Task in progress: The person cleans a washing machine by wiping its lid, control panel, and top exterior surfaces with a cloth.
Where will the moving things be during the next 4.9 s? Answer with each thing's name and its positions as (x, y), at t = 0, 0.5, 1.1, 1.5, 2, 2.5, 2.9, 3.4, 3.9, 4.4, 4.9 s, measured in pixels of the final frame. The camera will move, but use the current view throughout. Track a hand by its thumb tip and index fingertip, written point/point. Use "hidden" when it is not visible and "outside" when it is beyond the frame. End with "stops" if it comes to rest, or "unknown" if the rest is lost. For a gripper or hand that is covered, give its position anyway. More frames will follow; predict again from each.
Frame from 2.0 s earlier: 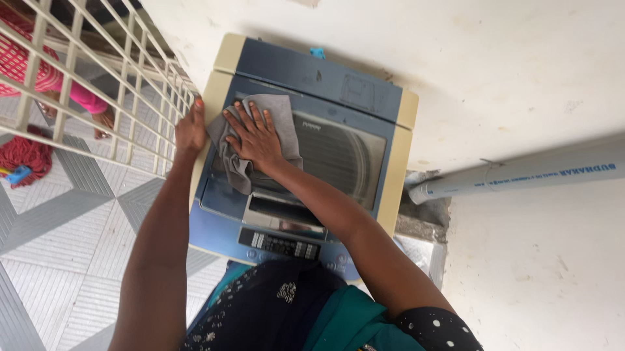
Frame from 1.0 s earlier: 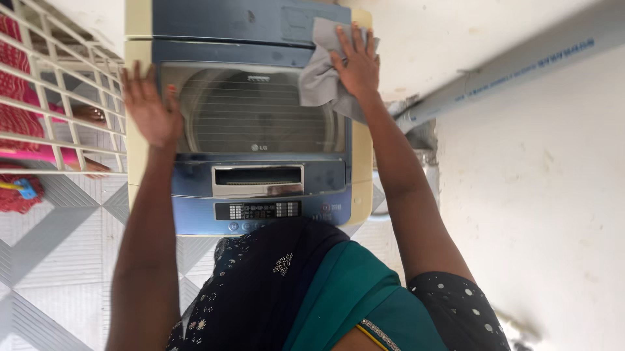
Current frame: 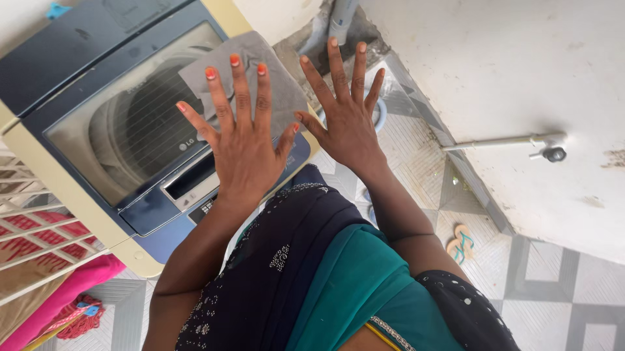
grey cloth: (249, 90) (249, 90) (249, 90) (249, 90) (229, 99) (123, 128) (41, 75) outside (29, 87) (74, 145) (109, 217)
left hand: (300, 120)/(262, 67) (295, 109)/(254, 56) (278, 131)/(230, 70) (267, 94)/(236, 48) (223, 101)/(203, 70) (101, 139)/(52, 135) (1, 79)/outside outside (28, 104)/outside (72, 169)/(10, 168) (103, 240)/(65, 237)
right hand: (295, 113)/(303, 61) (292, 119)/(303, 57) (300, 118)/(316, 53) (296, 98)/(309, 38) (231, 98)/(226, 64) (104, 126)/(79, 95) outside outside (17, 99)/outside (68, 157)/(35, 145) (117, 241)/(79, 232)

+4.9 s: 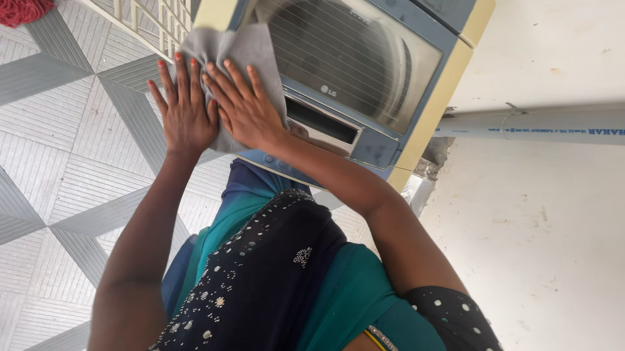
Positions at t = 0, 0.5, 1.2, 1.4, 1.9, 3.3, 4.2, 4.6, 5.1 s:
grey cloth: (229, 86) (328, 140) (274, 92) (253, 63) (388, 86) (426, 27) outside (429, 27) (260, 51)
left hand: (214, 97)/(192, 62) (319, 151)/(306, 111) (250, 57)/(228, 25) (236, 12)/outside outside outside outside outside outside
right hand: (217, 108)/(208, 73) (328, 158)/(342, 128) (267, 90)/(272, 57) (234, 58)/(251, 21) (393, 82)/(407, 69) (414, 38)/(442, 23) outside (410, 27)/(449, 11) (235, 68)/(241, 38)

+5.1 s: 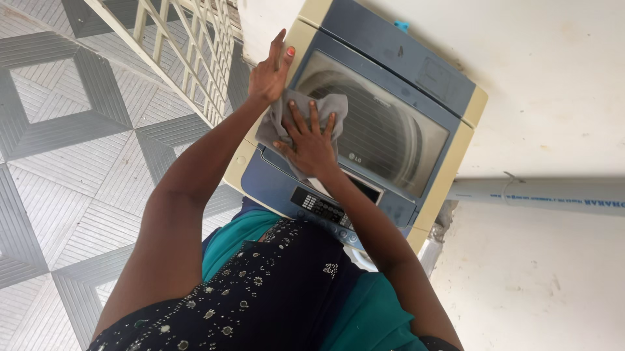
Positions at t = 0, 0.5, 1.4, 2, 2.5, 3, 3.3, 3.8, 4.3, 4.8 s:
grey cloth: (303, 130) (317, 45) (361, 144) (312, 176) (298, 187) (327, 107) (286, 181) (284, 212) (292, 184) (313, 127)
left hand: (291, 52)/(281, 30) (286, 63)/(269, 30) (304, 62)/(289, 35) (283, 183)/(274, 150) (278, 184)/(273, 179) unknown
right hand: (279, 140)/(288, 116) (302, 33)/(309, 14) (344, 161)/(349, 136) (266, 194)/(266, 159) (312, 180)/(314, 170) (343, 133)/(354, 120) (318, 210)/(324, 203) (313, 217)/(318, 207) (350, 193)/(354, 190) (335, 120)/(342, 99)

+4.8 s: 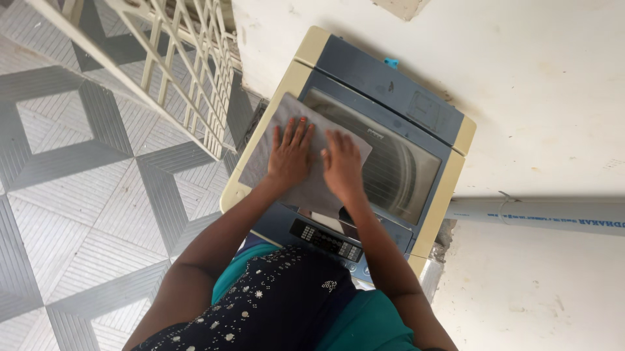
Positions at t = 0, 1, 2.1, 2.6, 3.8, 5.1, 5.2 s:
grey cloth: (305, 156) (328, 67) (310, 130) (326, 96) (406, 84) (404, 114) (367, 124)
left hand: (313, 151)/(310, 119) (342, 43)/(335, 19) (312, 132)/(301, 99) (331, 87)/(321, 57) (322, 72)/(298, 49) (316, 62)/(296, 41) (311, 59)/(292, 45)
right hand: (325, 149)/(331, 128) (348, 46)/(353, 34) (309, 146)/(314, 121) (335, 99)/(337, 79) (407, 81)/(415, 68) (395, 127)/(406, 107) (359, 138)/(367, 116)

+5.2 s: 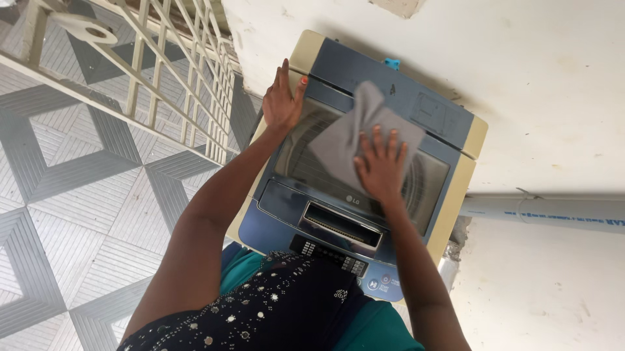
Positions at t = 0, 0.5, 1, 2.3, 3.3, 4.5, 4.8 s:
grey cloth: (366, 141) (308, 84) (407, 92) (408, 238) (346, 105) (311, 221) (308, 207)
left hand: (302, 77)/(283, 60) (290, 97)/(266, 73) (314, 124)/(291, 89) (283, 165)/(258, 133) (282, 167)/(259, 132) (302, 237)/(300, 209) (313, 209)/(311, 182)
right hand: (357, 157)/(365, 133) (290, 91)/(299, 62) (418, 88)/(435, 76) (399, 261)/(407, 235) (335, 117)/(339, 92) (321, 224)/(324, 208) (313, 198)/(317, 173)

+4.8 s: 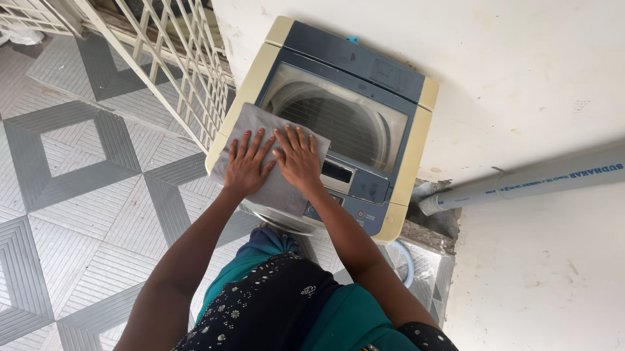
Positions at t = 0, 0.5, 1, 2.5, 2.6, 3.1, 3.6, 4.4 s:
grey cloth: (270, 159) (279, 101) (294, 51) (270, 76) (269, 80) (309, 122) (357, 124) (278, 44)
left hand: (274, 160)/(271, 135) (285, 104)/(283, 78) (300, 52)/(299, 27) (264, 77)/(252, 49) (259, 83)/(246, 56) (316, 129)/(314, 100) (365, 112)/(364, 83) (262, 33)/(236, 20)
right hand: (274, 150)/(277, 129) (287, 91)/(291, 72) (311, 34)/(321, 19) (269, 85)/(271, 62) (263, 93)/(264, 68) (310, 146)/(316, 116) (359, 121)/(381, 101) (257, 43)/(259, 23)

